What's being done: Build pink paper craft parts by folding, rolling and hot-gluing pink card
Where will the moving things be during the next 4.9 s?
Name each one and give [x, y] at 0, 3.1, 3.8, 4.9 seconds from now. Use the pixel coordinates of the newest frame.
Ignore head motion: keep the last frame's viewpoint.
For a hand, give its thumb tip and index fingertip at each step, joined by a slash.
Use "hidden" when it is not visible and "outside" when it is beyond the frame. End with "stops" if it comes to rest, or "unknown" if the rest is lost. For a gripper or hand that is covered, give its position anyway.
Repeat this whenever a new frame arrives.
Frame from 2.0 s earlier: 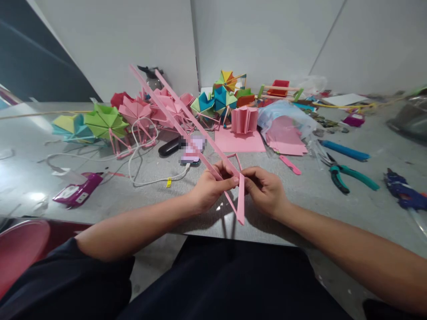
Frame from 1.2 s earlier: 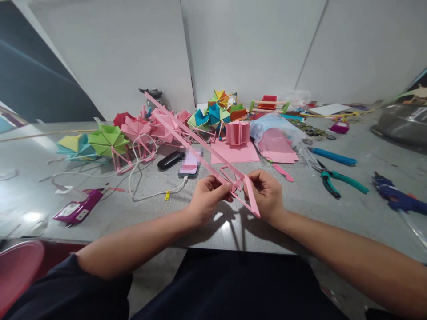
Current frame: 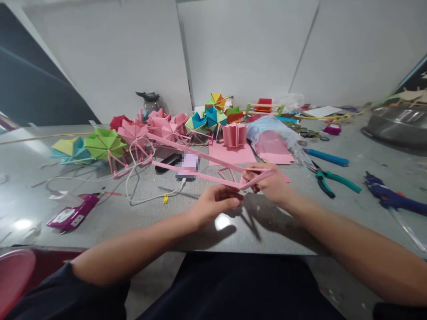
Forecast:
pink card frame with two long rails: [219, 171] [254, 213] [251, 214] [230, 223]
left hand: [245, 204]/[240, 195] [254, 233]/[255, 220] [252, 228]/[252, 211] [245, 190]/[236, 201]
right hand: [240, 177]/[246, 183] [265, 208]/[262, 211] [265, 207]/[265, 210] [266, 212]/[269, 213]

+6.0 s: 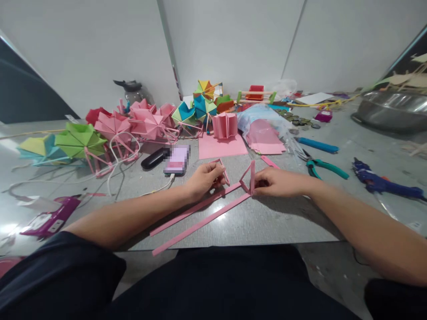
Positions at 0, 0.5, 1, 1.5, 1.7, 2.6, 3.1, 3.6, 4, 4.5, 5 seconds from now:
pink card frame with two long rails: [212, 208] [209, 204] [207, 204] [209, 213] [210, 213] [207, 218] [207, 219] [207, 218] [207, 218] [206, 206] [208, 218]
left hand: [230, 168]/[221, 178] [232, 175]/[233, 174] [231, 174]/[232, 173] [239, 188]/[240, 189] [238, 190]/[239, 188] [248, 210]/[241, 208] [250, 208]/[241, 209] [244, 203]/[240, 208] [243, 202]/[241, 207] [234, 182]/[236, 185] [242, 190]/[235, 191]
right hand: [250, 196]/[254, 197] [245, 181]/[243, 185] [241, 181]/[244, 185] [243, 207]/[249, 206] [243, 201]/[249, 202] [242, 210]/[249, 205] [242, 210]/[249, 206] [242, 208]/[250, 205] [241, 208]/[248, 206] [245, 198]/[252, 200] [239, 195]/[251, 200]

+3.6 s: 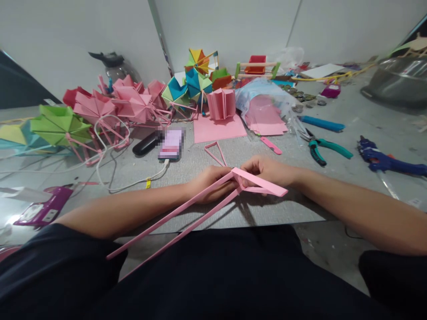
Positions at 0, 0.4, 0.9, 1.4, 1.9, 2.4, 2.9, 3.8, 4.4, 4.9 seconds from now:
pink card frame with two long rails: [204, 203] [203, 203] [202, 190] [205, 203] [213, 201] [241, 157] [242, 137] [231, 137] [228, 147] [231, 154]
small pink card triangle: [215, 153] [215, 153] [215, 153] [215, 153] [215, 153] [216, 154] [175, 137] [161, 146] [159, 148] [170, 149]
left hand: [241, 186]/[237, 191] [240, 186]/[238, 190] [230, 165]/[233, 169] [239, 173]/[232, 175] [228, 166]/[228, 168] [217, 157]/[216, 155] [173, 125]/[170, 131] [168, 140]/[164, 135] [153, 134]/[155, 132] [172, 139]/[170, 135]
right hand: [239, 192]/[248, 188] [239, 192]/[246, 189] [242, 181]/[249, 183] [236, 179]/[249, 183] [239, 173]/[252, 175] [276, 135]/[285, 135] [281, 122]/[292, 125] [267, 130]/[275, 131] [264, 143]/[275, 147] unknown

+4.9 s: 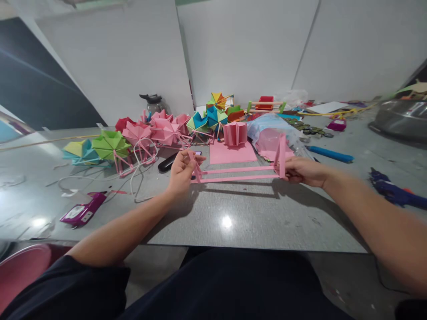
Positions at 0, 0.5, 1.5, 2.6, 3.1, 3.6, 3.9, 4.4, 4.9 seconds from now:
pink card frame with two long rails: [244, 175] [243, 193] [232, 188] [227, 184] [229, 195] [233, 198] [235, 203] [228, 203] [222, 201]
small pink card triangle: [195, 167] [212, 184] [220, 194] [231, 200] [237, 196] [241, 197] [243, 198] [240, 197] [248, 195]
left hand: [195, 159]/[193, 156] [215, 177]/[212, 171] [218, 196]/[218, 201] [230, 210]/[228, 213] [235, 208]/[235, 210] [239, 209]/[238, 210] [237, 210]/[241, 215] [239, 204]/[243, 206] [238, 204]/[242, 206]

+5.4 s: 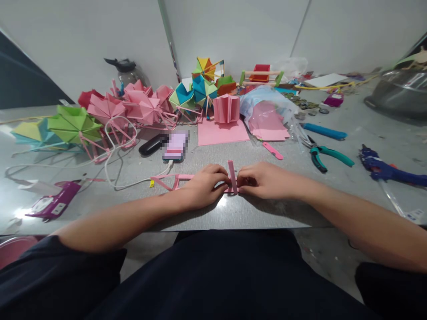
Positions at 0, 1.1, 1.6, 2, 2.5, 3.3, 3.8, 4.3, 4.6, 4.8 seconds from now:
blue hot glue gun: [386, 168] [386, 168] [386, 168] [386, 168] [386, 168] [386, 168] [346, 169] [299, 169] [274, 169] [267, 172]
right hand: [237, 191]/[236, 193] [233, 193]/[228, 197] [233, 193]/[227, 197] [244, 183]/[244, 185] [247, 187]/[252, 190] [391, 176]/[382, 163] unknown

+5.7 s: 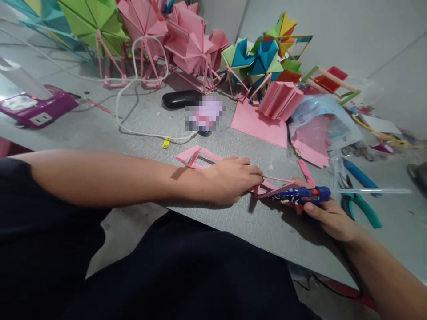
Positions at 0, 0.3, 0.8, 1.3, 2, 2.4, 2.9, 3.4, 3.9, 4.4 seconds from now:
small pink card triangle: [272, 188] [270, 186] [268, 180] [261, 178] [262, 178] [263, 178] [263, 180] [268, 184] [258, 181] [257, 180]
blue hot glue gun: [304, 195] [304, 195] [305, 197] [343, 175] [310, 188] [320, 194] stops
left hand: [243, 186]/[257, 188] [242, 187]/[255, 189] [246, 185]/[254, 186] [242, 182]/[251, 187] [245, 182]/[250, 187] [246, 187]/[255, 189] [249, 191]/[253, 190] [254, 200]/[253, 192] [249, 199]/[249, 188] [249, 190]/[254, 190]
right hand: [301, 204]/[296, 211] [302, 204]/[301, 215] [304, 206]/[288, 199] [334, 178]/[333, 183] [286, 203]/[285, 199] [266, 199]/[260, 200] [265, 202]/[254, 201] [262, 205]/[254, 204] [263, 205]/[254, 207] [261, 204]/[245, 202]

